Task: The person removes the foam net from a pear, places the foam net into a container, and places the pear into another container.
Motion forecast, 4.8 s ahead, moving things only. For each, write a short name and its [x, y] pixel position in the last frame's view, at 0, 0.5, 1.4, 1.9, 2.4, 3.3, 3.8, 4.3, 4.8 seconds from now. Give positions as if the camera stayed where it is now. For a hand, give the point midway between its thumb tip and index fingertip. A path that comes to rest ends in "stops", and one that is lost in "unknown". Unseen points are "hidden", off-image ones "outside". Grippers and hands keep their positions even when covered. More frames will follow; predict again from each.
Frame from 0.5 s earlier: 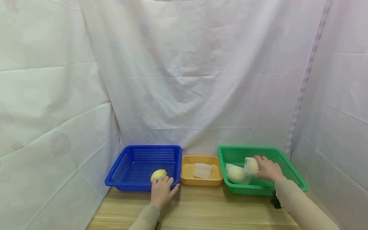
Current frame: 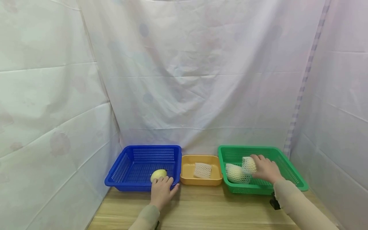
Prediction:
yellow pear: [252, 165] [249, 164] [243, 162] [241, 163] [236, 165] [230, 164] [225, 166] [220, 167] [218, 168]
white foam net: [249, 165] [246, 163] [241, 162] [238, 163] [234, 165] [228, 164] [223, 166] [218, 167] [216, 168]
right hand: [252, 166] [250, 164] [244, 163] [241, 163] [237, 165] [230, 165] [225, 166] [220, 168] [217, 169]

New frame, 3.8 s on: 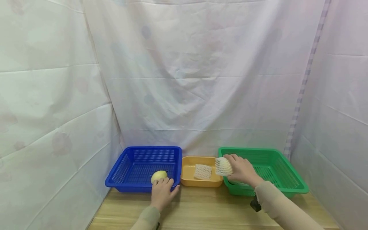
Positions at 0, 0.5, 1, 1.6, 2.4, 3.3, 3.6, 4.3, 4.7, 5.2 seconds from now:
yellow pear: [226, 167] [221, 168] [218, 169] [214, 170] [209, 176] [208, 183] [207, 186] [205, 192] [205, 195] [206, 198]
white foam net: [224, 167] [219, 168] [216, 169] [213, 171] [207, 176] [205, 183] [204, 186] [203, 193] [203, 195] [204, 198]
right hand: [226, 167] [221, 169] [218, 170] [214, 172] [209, 176] [208, 184] [208, 186] [206, 193] [205, 197] [206, 199]

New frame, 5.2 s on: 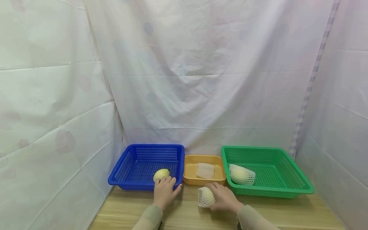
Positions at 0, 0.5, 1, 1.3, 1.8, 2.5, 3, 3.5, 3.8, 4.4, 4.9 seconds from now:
left hand: [177, 188] [177, 188] [178, 187] [178, 187] [182, 181] [198, 195] [204, 197] [208, 199] stops

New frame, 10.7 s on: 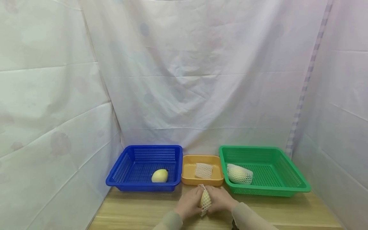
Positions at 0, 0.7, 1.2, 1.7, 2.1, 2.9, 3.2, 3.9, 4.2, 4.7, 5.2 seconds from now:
yellow pear: [204, 199] [203, 198] [202, 198] [201, 198] [200, 198] [198, 198] [198, 198] stops
white foam net: [206, 200] [206, 200] [207, 199] [207, 198] [207, 199] [208, 197] [209, 196] [211, 197] [213, 197] [215, 196] [214, 194]
left hand: [204, 202] [203, 202] [202, 201] [201, 202] [200, 201] [197, 201] [196, 200] [193, 200] [192, 201] [193, 201] [196, 201]
right hand: [205, 202] [207, 201] [207, 201] [208, 202] [209, 202] [210, 201] [214, 201] [218, 202] [221, 203] [222, 203] [221, 200]

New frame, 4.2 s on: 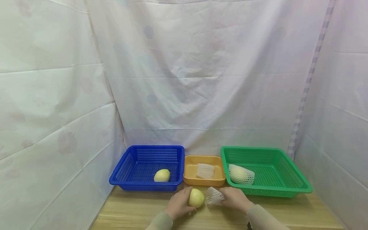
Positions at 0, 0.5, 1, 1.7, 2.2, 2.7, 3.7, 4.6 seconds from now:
white foam net: [215, 197] [217, 196] [216, 194] [217, 188] [207, 171] [204, 168] [204, 171] [203, 166]
right hand: [222, 203] [223, 203] [222, 200] [224, 191] [213, 176] [209, 171] [207, 173] [208, 166]

